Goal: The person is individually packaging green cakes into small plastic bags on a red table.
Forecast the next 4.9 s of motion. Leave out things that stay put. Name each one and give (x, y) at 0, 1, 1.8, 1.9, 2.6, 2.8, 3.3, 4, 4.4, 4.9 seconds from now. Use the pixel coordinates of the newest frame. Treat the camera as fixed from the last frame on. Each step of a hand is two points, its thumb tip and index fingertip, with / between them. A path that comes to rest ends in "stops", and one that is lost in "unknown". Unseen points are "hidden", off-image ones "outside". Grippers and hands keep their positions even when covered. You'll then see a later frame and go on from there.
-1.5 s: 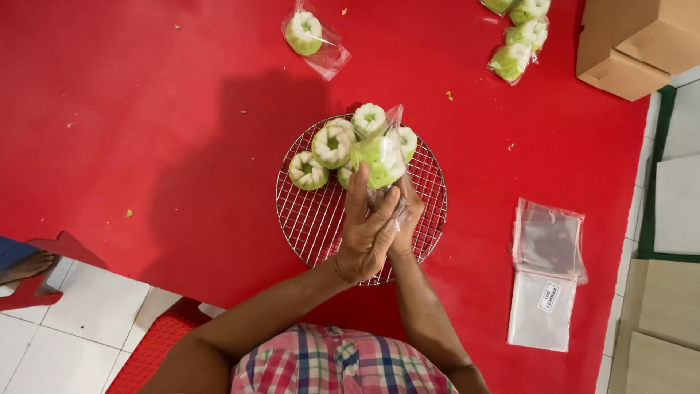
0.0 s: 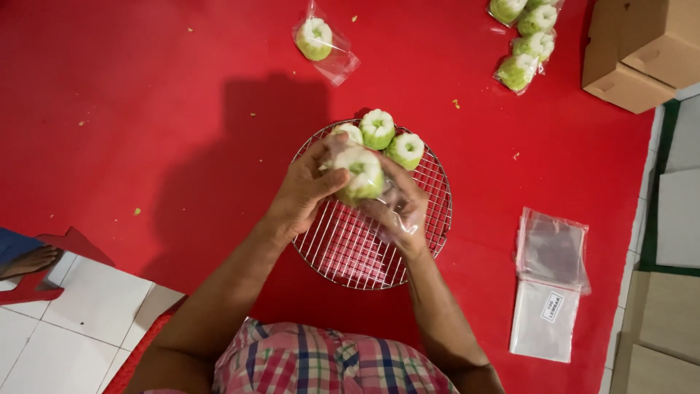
green cake in clear plastic bag: (359, 175) (229, 33) stops
green cake with white top: (341, 147) (341, 147) (334, 146) (332, 146) (366, 236) (378, 238) stops
clear plastic bag: hidden hidden hidden hidden (543, 237) (536, 233) (496, 248) (465, 236) (462, 233) (466, 244)
left hand: (347, 173)/(342, 134) (204, 6)/(219, 13) (341, 169)/(321, 110) (343, 163)/(327, 112) (372, 255)/(371, 219) (388, 259)/(382, 220) (481, 253)/(470, 228) (444, 231)/(431, 241) (446, 243)/(442, 247) (440, 241)/(427, 255)
right hand: (359, 207)/(377, 159) (259, 48)/(254, 44) (360, 69)/(351, 72) (400, 131)/(393, 129) (517, 238)/(539, 238) (520, 242)/(522, 236) (524, 276)/(506, 267) (487, 251)/(485, 243) (494, 250)/(487, 244) (499, 256)/(500, 247)

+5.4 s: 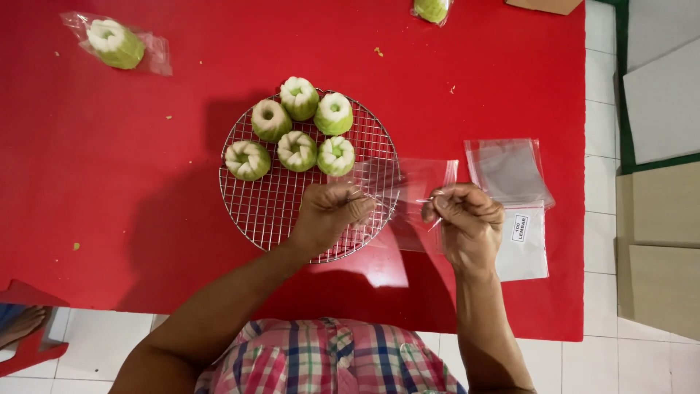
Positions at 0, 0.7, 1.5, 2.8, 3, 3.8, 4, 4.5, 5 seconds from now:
green cake with white top: (311, 212) (311, 212) (311, 212) (311, 212) (311, 212) (321, 213) (324, 210) (317, 222) (362, 225)
clear plastic bag: (400, 199) (389, 202) (351, 191) (286, 212) (287, 214) (244, 191) (245, 188) (245, 184) (245, 182)
left hand: (372, 203)/(363, 218) (372, 197)/(359, 225) (271, 160)/(335, 151) (256, 198)/(250, 162) (285, 192)/(263, 165) (219, 164)/(229, 151) (218, 160)/(229, 147) (216, 157)/(232, 144) (210, 153)/(217, 138)
right hand: (437, 200)/(439, 195) (413, 234)/(416, 198) (381, 228)/(370, 208) (305, 259)/(277, 231) (291, 262)/(269, 236) (321, 234)/(329, 192) (321, 229)/(331, 198) (311, 242)/(326, 203) (372, 250)/(361, 226)

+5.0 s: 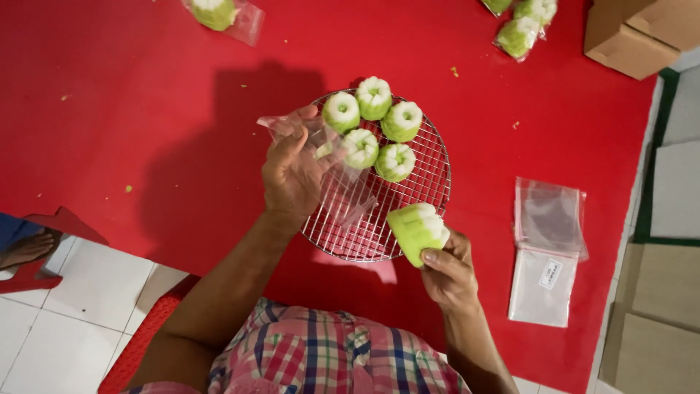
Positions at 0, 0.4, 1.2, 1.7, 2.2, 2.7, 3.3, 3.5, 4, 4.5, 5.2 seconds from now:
green cake with white top: (418, 232) (409, 227) (397, 204) (405, 176) (412, 162) (409, 156) (414, 147) (415, 137) stops
clear plastic bag: (326, 164) (359, 174) (360, 161) (380, 119) (388, 102) (391, 91) (399, 90) (410, 86) (404, 91) (406, 88) (423, 96)
left hand: (302, 129)/(307, 116) (349, 153)/(349, 115) (357, 145)/(359, 111) (422, 217)/(373, 131) (388, 175)/(386, 130) (382, 161)/(374, 114) (396, 167)/(395, 119) (397, 168)/(398, 123) (407, 169)/(410, 128) (405, 158)/(409, 115) (401, 164)/(402, 129)
right hand: (422, 258)/(414, 233) (416, 248)/(406, 228) (388, 222)/(395, 200) (392, 200)/(402, 171) (389, 185)/(419, 165) (386, 169)/(434, 144) (394, 169)/(444, 132) (398, 168)/(445, 136) (397, 165)/(440, 133) (391, 154)/(461, 118) (396, 152)/(422, 129)

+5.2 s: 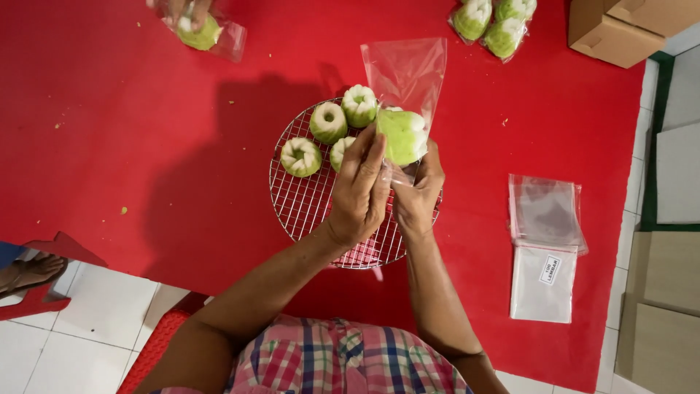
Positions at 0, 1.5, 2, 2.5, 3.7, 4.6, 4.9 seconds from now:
green cake with white top: (401, 137) (397, 132) (389, 130) (386, 130) (360, 172) (355, 169) (373, 175)
clear plastic bag: (404, 101) (403, 118) (393, 124) (393, 131) (367, 191) (365, 187) (378, 193)
left hand: (386, 169)/(384, 135) (398, 175)/(401, 151) (397, 184)/(401, 160) (407, 189)/(406, 168) (340, 141)/(349, 155) (350, 124)/(357, 134) (360, 140)/(376, 150)
right hand: (382, 157)/(406, 132) (388, 156)/(411, 139) (385, 155)/(409, 135) (395, 152)/(408, 138) (348, 200)/(385, 155) (379, 200)/(390, 172) (359, 202)/(390, 152)

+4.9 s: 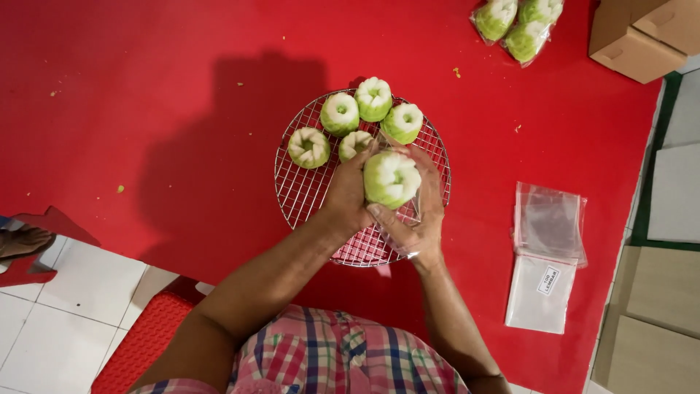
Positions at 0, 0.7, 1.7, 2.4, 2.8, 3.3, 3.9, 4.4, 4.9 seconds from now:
green cake with white top: (390, 178) (388, 181) (362, 159) (305, 111) (231, 7) outside outside stops
clear plastic bag: (394, 197) (392, 196) (364, 173) (304, 99) outside outside outside stops
clear plastic bag: hidden hidden hidden hidden hidden hidden hidden (540, 214) (513, 243)
left hand: (375, 139)/(390, 150) (373, 144)/(377, 158) (361, 129)/(332, 95) (326, 155)/(321, 117) (245, 41)/outside outside outside (459, 181)/(471, 173) (502, 221)/(497, 217)
right hand: (371, 203)/(407, 154) (367, 203)/(405, 163) (351, 175)/(376, 139) (321, 131)/(334, 100) (249, 31)/(263, 5) (267, 15)/outside (520, 149)/(552, 153) (533, 221)/(533, 221) (549, 262)/(517, 238)

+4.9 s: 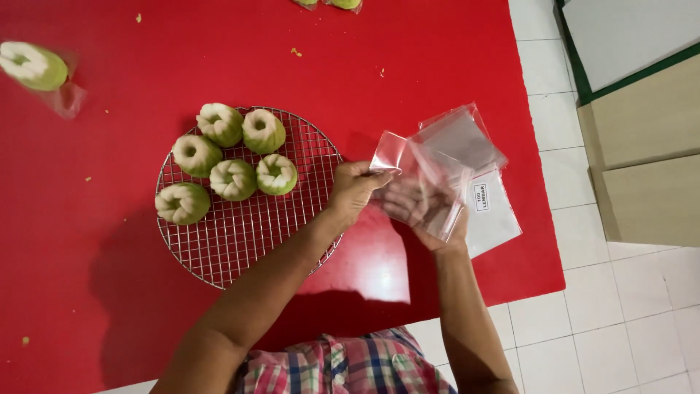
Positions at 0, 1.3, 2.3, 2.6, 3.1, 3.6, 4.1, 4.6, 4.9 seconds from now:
clear plastic bag: (416, 184) (398, 204) (384, 190) (384, 244) (306, 237) (232, 245) (236, 231) (254, 218) (248, 226)
pack of plastic bags with white label: (491, 213) (455, 212) (467, 210) (456, 212) (435, 222) stops
loose stack of clear plastic bags: (459, 142) (430, 151) (455, 144) (441, 145) (430, 153) stops
left hand: (396, 170)/(393, 167) (397, 204)/(387, 216) (379, 249)/(382, 249) (403, 241)/(403, 239) (279, 215)/(279, 216) (250, 250)/(246, 247) (229, 207)/(242, 211) (149, 223)/(221, 195) (226, 217)/(228, 210)
right hand: (446, 189)/(411, 180) (432, 230)/(441, 234) (457, 212)/(457, 214) (451, 210)/(451, 211) (344, 250)/(312, 205) (263, 223)/(257, 212) (280, 254)/(260, 253) (267, 227)/(250, 212) (265, 234)/(240, 200)

